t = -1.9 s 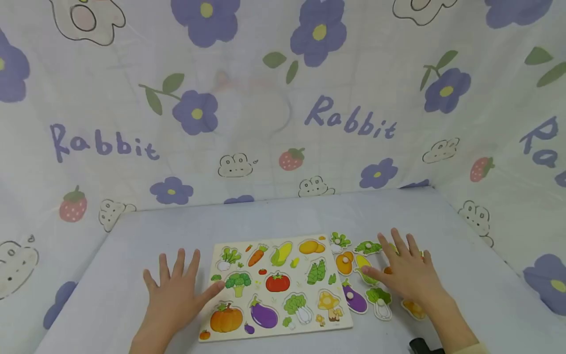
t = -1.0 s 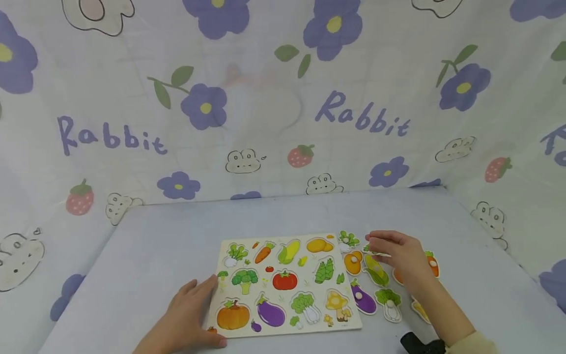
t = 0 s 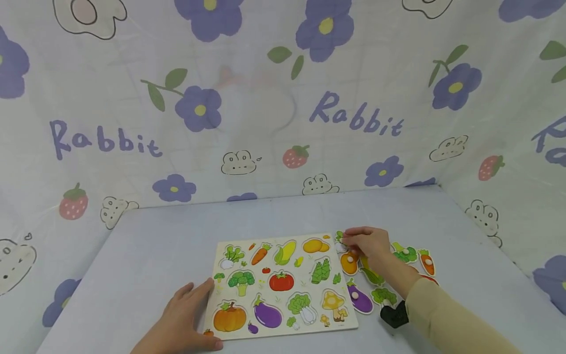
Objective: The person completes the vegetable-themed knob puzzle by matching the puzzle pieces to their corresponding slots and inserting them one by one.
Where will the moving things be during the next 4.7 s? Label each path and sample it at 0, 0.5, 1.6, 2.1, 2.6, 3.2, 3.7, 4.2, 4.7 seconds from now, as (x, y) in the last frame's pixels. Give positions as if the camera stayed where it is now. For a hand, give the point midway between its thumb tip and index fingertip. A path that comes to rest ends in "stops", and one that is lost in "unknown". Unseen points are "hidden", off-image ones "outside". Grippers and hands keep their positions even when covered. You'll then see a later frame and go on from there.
white radish puzzle piece: (344, 241) (344, 241) (344, 237) (337, 237) (311, 242) (263, 250) (237, 254) (230, 259) (228, 259)
right hand: (344, 230) (342, 232) (345, 226) (337, 226) (315, 231) (272, 238) (248, 240) (243, 248) (239, 247)

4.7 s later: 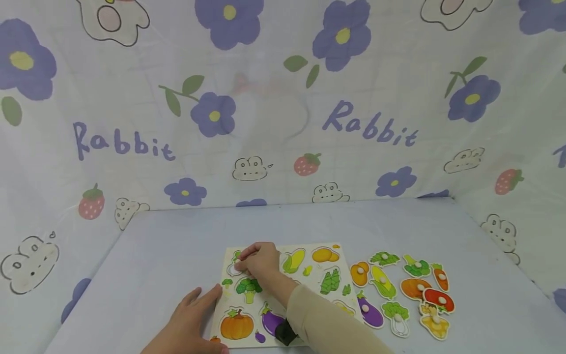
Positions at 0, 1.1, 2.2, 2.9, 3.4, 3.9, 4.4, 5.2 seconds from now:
orange carrot puzzle piece: (440, 277) (440, 277) (440, 277) (440, 277) (440, 277) (442, 275) (443, 275) (420, 261)
right hand: (248, 252) (249, 247) (334, 261) (441, 248) (431, 261) (431, 266) (432, 266) (409, 251)

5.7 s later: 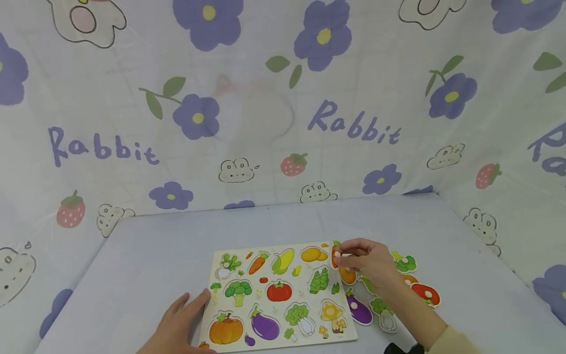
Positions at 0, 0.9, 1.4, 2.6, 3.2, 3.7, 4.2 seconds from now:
orange carrot puzzle piece: (337, 255) (293, 262) (284, 267) (257, 264) stops
right hand: (336, 245) (297, 252) (286, 256) (265, 252) stops

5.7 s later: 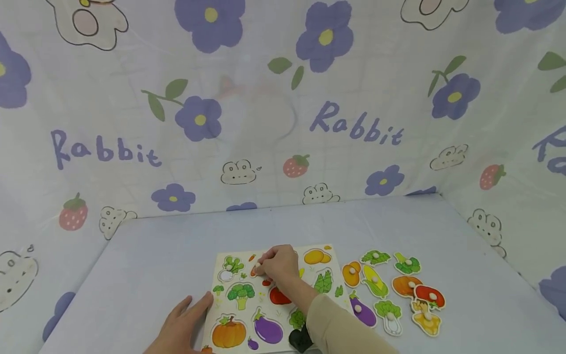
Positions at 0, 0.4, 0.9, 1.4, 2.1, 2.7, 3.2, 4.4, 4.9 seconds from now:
yellow corn puzzle piece: (375, 281) (375, 281) (375, 281) (375, 281) (375, 280) (374, 280) (375, 275) (371, 265) (367, 267)
right hand: (265, 257) (270, 258) (343, 249) (371, 257) (369, 266) (369, 269) (369, 266) (365, 255) (361, 256)

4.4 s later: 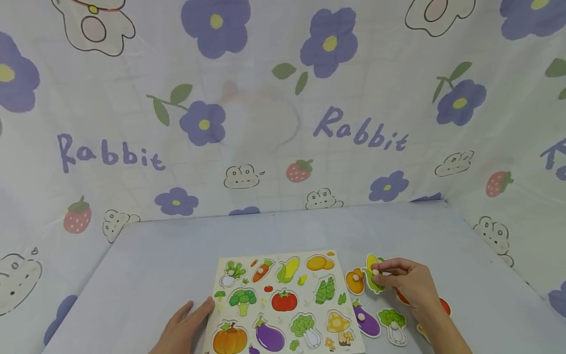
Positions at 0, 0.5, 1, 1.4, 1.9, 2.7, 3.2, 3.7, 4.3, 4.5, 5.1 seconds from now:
yellow corn puzzle piece: (375, 272) (371, 274) (369, 274) (368, 274) (362, 274) (319, 275) (305, 269) (295, 268) (288, 269) stops
right hand: (369, 262) (365, 263) (364, 263) (364, 264) (359, 264) (320, 265) (307, 258) (299, 256) (294, 257) stops

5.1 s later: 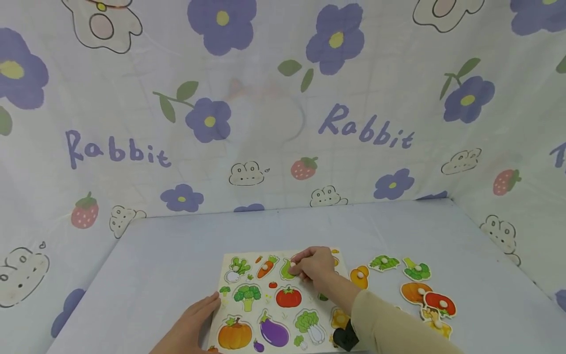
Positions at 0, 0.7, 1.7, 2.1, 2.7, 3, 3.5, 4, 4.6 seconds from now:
right hand: (296, 255) (297, 255) (297, 256) (297, 256) (297, 256) (298, 256) (313, 253) (358, 254) (357, 262)

